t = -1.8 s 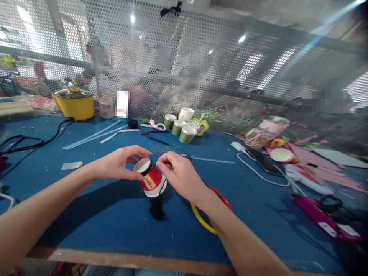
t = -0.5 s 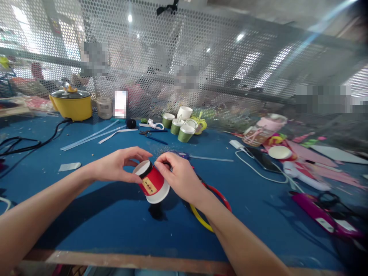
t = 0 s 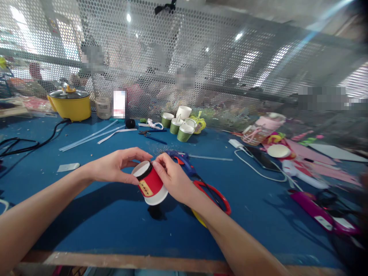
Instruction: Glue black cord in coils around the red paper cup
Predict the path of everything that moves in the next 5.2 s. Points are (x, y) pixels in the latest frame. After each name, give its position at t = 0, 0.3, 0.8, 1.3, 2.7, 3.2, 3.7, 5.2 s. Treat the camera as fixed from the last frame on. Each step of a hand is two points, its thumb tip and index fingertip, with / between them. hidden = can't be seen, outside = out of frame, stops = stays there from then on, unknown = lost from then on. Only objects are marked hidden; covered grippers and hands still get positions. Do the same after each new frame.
red paper cup: (151, 182) (150, 183) (147, 185) (146, 182) (147, 182) (150, 174) (150, 168) (148, 168)
black cord bundle: (155, 211) (155, 211) (155, 212) (155, 210) (155, 209) (155, 204) stops
left hand: (139, 182)/(151, 160) (140, 181)/(152, 160) (140, 184)/(154, 161) (141, 185)/(154, 160) (142, 175)/(150, 164) (139, 170)/(148, 157) (139, 166)/(149, 152) (140, 163)/(143, 147)
right hand: (155, 162)/(155, 168) (155, 161)/(156, 166) (154, 165)/(155, 169) (154, 164)/(155, 170) (151, 168)/(150, 173) (159, 163)/(160, 170) (185, 164)/(185, 166) (171, 171)/(178, 182)

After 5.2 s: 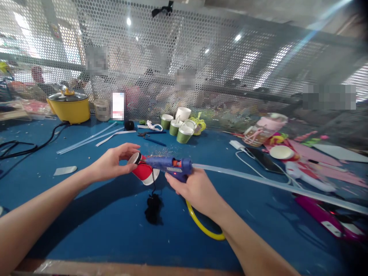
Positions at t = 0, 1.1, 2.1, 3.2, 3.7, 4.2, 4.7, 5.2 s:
blue hot glue gun: (171, 165) (172, 166) (175, 162) (172, 165) (172, 170) (173, 167) (173, 161) (176, 151)
right hand: (167, 174)/(175, 185) (169, 175)/(178, 187) (170, 171)/(178, 184) (170, 173)/(177, 185) (171, 179)/(176, 189) (169, 177)/(178, 189) (168, 170)/(173, 181) (175, 155)/(177, 163)

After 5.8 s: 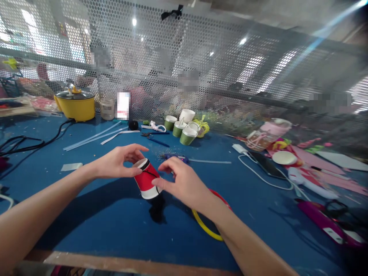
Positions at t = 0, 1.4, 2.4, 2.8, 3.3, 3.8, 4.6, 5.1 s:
red paper cup: (148, 179) (149, 185) (146, 187) (148, 186) (150, 186) (148, 187) (147, 189) (147, 184)
left hand: (139, 170)/(148, 153) (142, 180)/(152, 160) (141, 183)/(154, 164) (142, 185)/(154, 164) (142, 183)/(156, 163) (147, 176)/(154, 161) (146, 179)/(155, 164) (144, 174)/(154, 161)
right hand: (153, 179)/(159, 172) (156, 167)/(158, 170) (155, 167)/(157, 172) (154, 167)/(156, 172) (156, 167)/(158, 174) (155, 170)/(157, 175) stops

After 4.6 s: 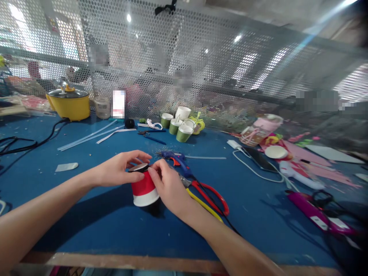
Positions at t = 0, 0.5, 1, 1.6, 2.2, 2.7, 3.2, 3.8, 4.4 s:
red paper cup: (144, 186) (143, 181) (142, 166) stops
left hand: (142, 176)/(151, 161) (140, 171)/(149, 158) (136, 161)/(143, 148) (136, 163)/(146, 149) (139, 161)/(144, 148) (140, 159)/(143, 147) (140, 159)/(143, 147) (139, 161)/(143, 146) (137, 163)/(143, 148)
right hand: (151, 168)/(153, 174) (151, 168)/(153, 173) (162, 162)/(160, 171) (179, 163)/(181, 162) (169, 161)/(169, 167) (170, 170)/(173, 178) stops

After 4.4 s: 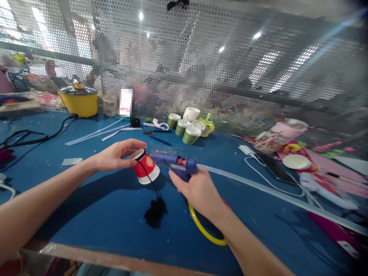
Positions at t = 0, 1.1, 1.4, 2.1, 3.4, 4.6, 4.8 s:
red paper cup: (146, 167) (146, 168) (145, 168) (145, 167) (141, 167) (145, 177) (146, 178)
black cord bundle: (155, 212) (155, 212) (155, 212) (155, 212) (155, 212) (167, 184) (167, 185)
blue hot glue gun: (176, 163) (176, 163) (174, 166) (175, 163) (178, 157) (185, 161) (185, 161)
left hand: (138, 163)/(146, 147) (138, 164)/(146, 147) (137, 163)/(145, 147) (137, 163)/(145, 147) (135, 163)/(143, 146) (139, 171)/(149, 152) (139, 172)/(150, 153)
right hand: (171, 172)/(173, 180) (172, 171)/(174, 180) (170, 174)/(170, 183) (170, 172)/(173, 182) (182, 159)/(187, 168) (158, 161)/(160, 165) (158, 161)/(161, 165)

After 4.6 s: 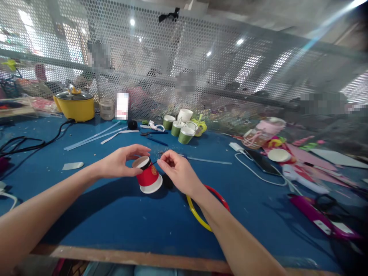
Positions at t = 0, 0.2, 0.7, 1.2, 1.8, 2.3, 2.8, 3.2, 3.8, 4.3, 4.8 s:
red paper cup: (148, 176) (149, 177) (150, 179) (152, 182) (152, 181) (149, 179) (148, 178) (147, 179) (141, 153) (134, 145) (149, 169)
black cord bundle: (167, 182) (168, 182) (168, 185) (155, 163) (149, 165) (148, 166) (147, 167) (148, 166) (161, 191) (170, 183) (170, 183)
left hand: (142, 171)/(150, 152) (142, 171)/(150, 154) (143, 174)/(152, 156) (143, 177)/(153, 157) (145, 176)/(156, 156) (149, 177)/(153, 157) (147, 174)/(153, 157) (146, 171)/(153, 158) (135, 153)/(139, 138) (130, 143)/(128, 130) (143, 166)/(149, 151)
right hand: (158, 160)/(161, 164) (159, 160)/(162, 164) (157, 161)/(159, 165) (156, 162)/(159, 167) (156, 161)/(158, 167) (156, 165)/(157, 169) (155, 165)/(156, 170) (154, 166)/(156, 171) (156, 170)/(156, 178) (169, 160)/(165, 165) (184, 168)/(184, 169)

